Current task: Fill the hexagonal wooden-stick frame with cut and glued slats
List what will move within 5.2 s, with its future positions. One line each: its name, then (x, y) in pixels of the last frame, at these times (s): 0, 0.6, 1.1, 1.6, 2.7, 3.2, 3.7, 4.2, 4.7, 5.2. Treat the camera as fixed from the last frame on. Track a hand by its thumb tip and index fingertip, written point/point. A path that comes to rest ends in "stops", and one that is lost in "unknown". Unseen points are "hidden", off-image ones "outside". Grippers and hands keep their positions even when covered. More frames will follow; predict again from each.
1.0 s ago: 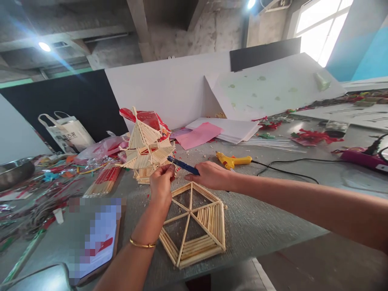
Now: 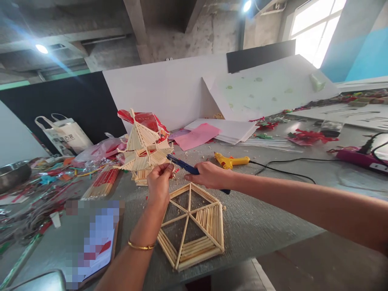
blue-handled cutting pliers: (185, 166) (184, 169) (187, 167) (186, 162) (184, 158) (185, 158) (184, 157) (183, 156) (188, 159) (188, 159)
short wooden stick: (170, 164) (169, 165) (170, 163) (170, 167) (200, 234) (200, 234) (200, 234) (199, 235) (199, 235) (195, 212)
left hand: (173, 165)/(171, 166) (171, 165)/(170, 167) (173, 163)/(171, 166) (174, 168)/(171, 171) (198, 234)/(202, 239) (197, 234)/(199, 240) stops
right hand: (186, 178)/(198, 183) (184, 178)/(197, 184) (185, 178)/(196, 184) (186, 169)/(194, 167) (182, 166)/(191, 157) (182, 165)/(191, 157) (181, 164)/(189, 156) (181, 163)/(187, 154) (198, 160)/(198, 152) (234, 167)/(230, 161)

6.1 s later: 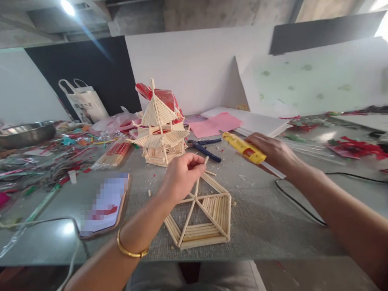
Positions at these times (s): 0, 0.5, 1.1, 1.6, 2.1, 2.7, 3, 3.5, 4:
yellow hot glue gun: (245, 149) (241, 175) (237, 179) (237, 174) (232, 187) (232, 187) (233, 188) (232, 187) (238, 158)
short wooden stick: (206, 162) (195, 158) (198, 162) (200, 161) (189, 158) (194, 160) (194, 160) (193, 160) (211, 199)
left hand: (205, 167)/(203, 165) (193, 162)/(191, 162) (198, 165)/(196, 165) (199, 166)/(198, 165) (187, 155)/(187, 156) (193, 157)/(190, 159) (193, 157)/(189, 159) (193, 157)/(189, 159) (210, 205)/(208, 205)
right hand: (242, 154)/(242, 150) (234, 183)/(237, 177) (236, 180)/(242, 183) (237, 177)/(239, 178) (234, 184)/(234, 186) (234, 183)/(234, 186) (234, 184)/(236, 187) (234, 183)/(237, 188) (240, 161)/(245, 162)

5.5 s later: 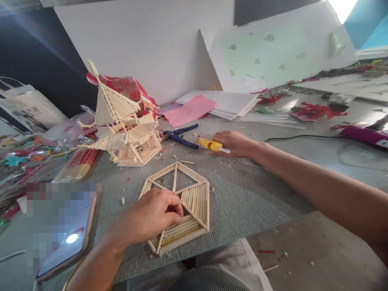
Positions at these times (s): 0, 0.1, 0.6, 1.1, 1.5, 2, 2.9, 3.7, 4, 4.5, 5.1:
yellow hot glue gun: (210, 144) (210, 144) (210, 145) (209, 146) (209, 146) (209, 146) (213, 149) (217, 151) stops
right hand: (210, 154)/(216, 148) (210, 154)/(216, 148) (210, 154)/(216, 149) (209, 156)/(216, 149) (209, 156)/(215, 150) (210, 156)/(216, 150) (222, 158)/(215, 148) (206, 233)/(205, 226) (205, 234)/(206, 228) stops

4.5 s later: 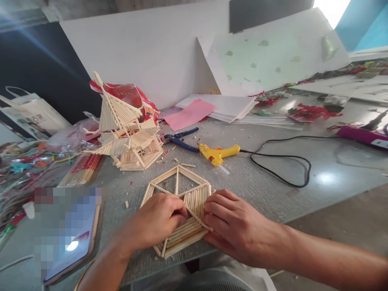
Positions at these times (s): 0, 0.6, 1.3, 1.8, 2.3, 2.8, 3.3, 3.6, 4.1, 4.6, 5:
short wooden stick: (188, 165) (188, 165) (188, 165) (188, 165) (181, 172) (170, 182) (181, 196) (184, 216) stops
left hand: (180, 217)/(186, 226) (180, 216)/(188, 225) (164, 195)/(168, 193) (152, 207)/(155, 203) (153, 191)/(156, 191) (167, 188)/(169, 183) (177, 208)/(178, 214) (178, 216)/(176, 222) (180, 216)/(180, 223) stops
right hand: (208, 234)/(208, 229) (208, 234)/(210, 231) (201, 166)/(203, 165) (185, 154)/(185, 155) (188, 166)/(189, 167) (169, 192)/(171, 187) (181, 193)/(181, 188) (184, 174)/(185, 172) (184, 177)/(185, 173) (186, 178)/(186, 175) (185, 179)/(186, 176)

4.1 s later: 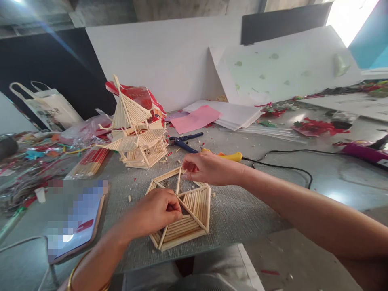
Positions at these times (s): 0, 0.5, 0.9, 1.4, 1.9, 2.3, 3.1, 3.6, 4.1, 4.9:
yellow hot glue gun: (222, 156) (222, 156) (222, 156) (222, 156) (222, 156) (222, 156) (217, 147) (220, 177) (217, 181) (218, 181)
short wooden stick: (182, 214) (183, 214) (183, 213) (182, 213) (183, 213) (183, 213) (174, 175) stops
left hand: (180, 213)/(179, 220) (179, 214)/(178, 222) (179, 213)/(179, 221) (177, 213)/(178, 220) (179, 213)/(179, 221) (179, 214)/(179, 221) (171, 181)/(173, 180) stops
right hand: (186, 176)/(187, 174) (188, 178)/(188, 175) (187, 179)/(188, 177) (188, 179)/(188, 178) (202, 154)/(202, 154) (233, 156)/(221, 152) (222, 154)/(222, 152) (217, 179)/(219, 178) (218, 181)/(224, 184) (219, 181)/(227, 184)

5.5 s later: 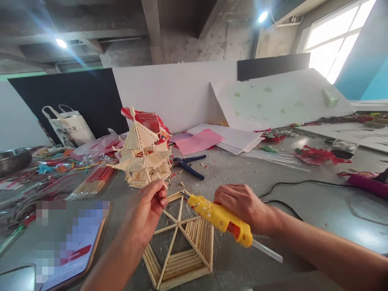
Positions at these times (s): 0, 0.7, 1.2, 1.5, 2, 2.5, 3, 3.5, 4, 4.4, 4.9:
yellow hot glue gun: (219, 217) (220, 218) (219, 218) (218, 218) (216, 194) (217, 183) stops
short wooden stick: (164, 184) (177, 188) (176, 186) (175, 186) (177, 193) (186, 240) (186, 245) stops
left hand: (164, 183)/(162, 186) (176, 185)/(174, 188) (176, 185)/(175, 189) (175, 186)/(174, 188) (181, 196)/(177, 199) (181, 242)/(184, 248) (178, 244)/(184, 253) stops
right hand: (220, 209)/(220, 211) (220, 207)/(221, 211) (219, 210)/(221, 212) (219, 210)/(220, 212) (221, 192)/(222, 194) (221, 189)/(224, 186) (223, 191)/(225, 186) (224, 190)/(226, 187) stops

